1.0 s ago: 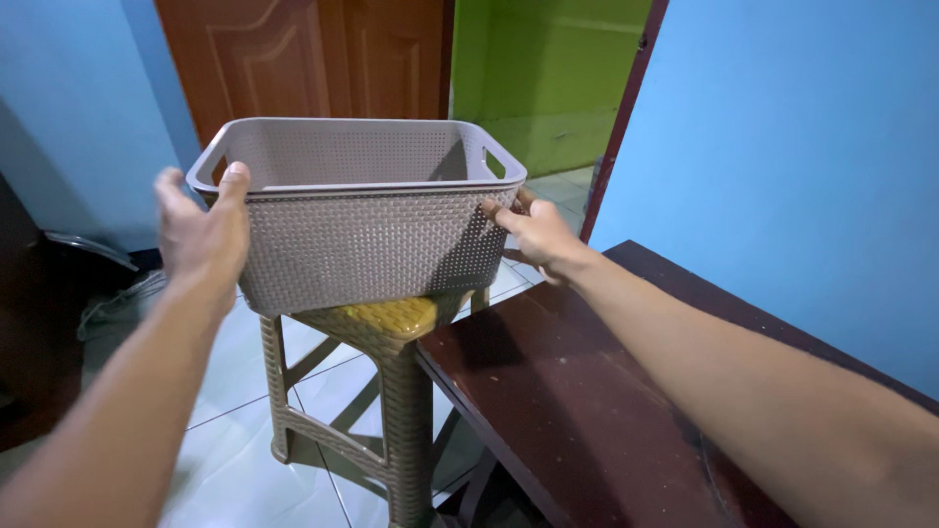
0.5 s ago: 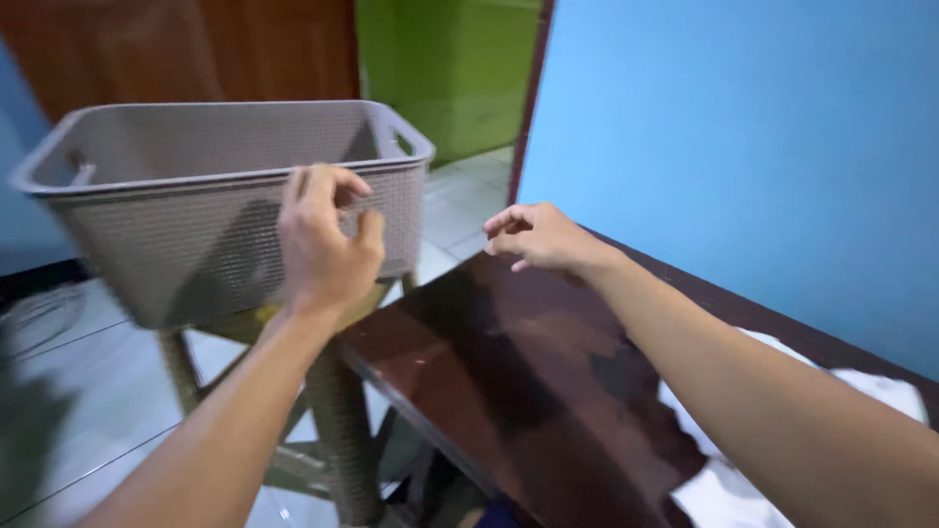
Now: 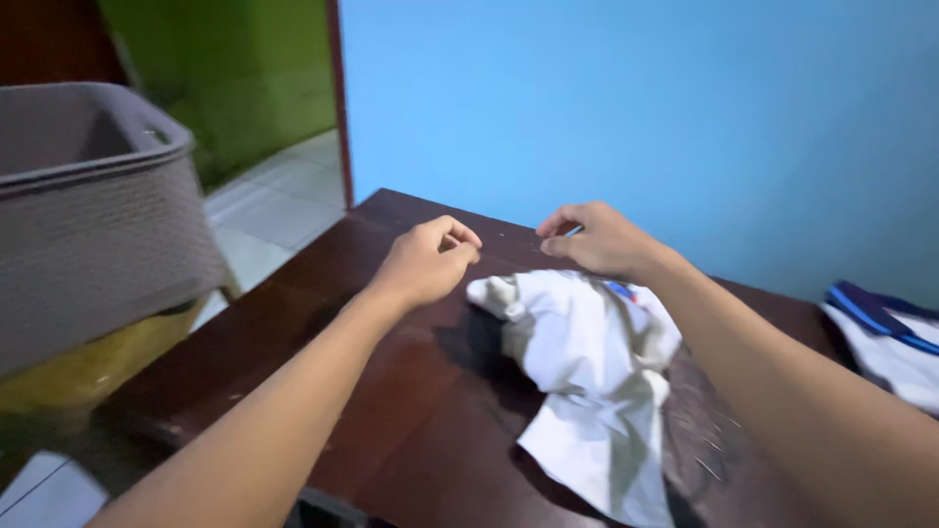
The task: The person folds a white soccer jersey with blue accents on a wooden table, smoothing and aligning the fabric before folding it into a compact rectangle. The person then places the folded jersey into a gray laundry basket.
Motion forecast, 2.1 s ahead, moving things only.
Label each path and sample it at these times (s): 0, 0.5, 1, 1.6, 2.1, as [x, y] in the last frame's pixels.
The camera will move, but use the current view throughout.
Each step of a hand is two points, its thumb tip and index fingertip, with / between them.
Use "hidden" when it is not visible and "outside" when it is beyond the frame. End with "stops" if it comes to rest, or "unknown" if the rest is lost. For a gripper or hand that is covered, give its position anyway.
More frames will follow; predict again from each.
white soccer jersey: [590, 359] [598, 368] [586, 308] [589, 313] [612, 300]
left hand: [475, 248]/[473, 247] [581, 287]/[563, 295] [440, 211]/[433, 216] [545, 261]/[541, 240] [530, 203]/[504, 217]
right hand: [547, 246]/[544, 237] [668, 310]/[670, 315] [745, 308]/[739, 301] [718, 317]/[725, 332] [777, 296]/[807, 306]

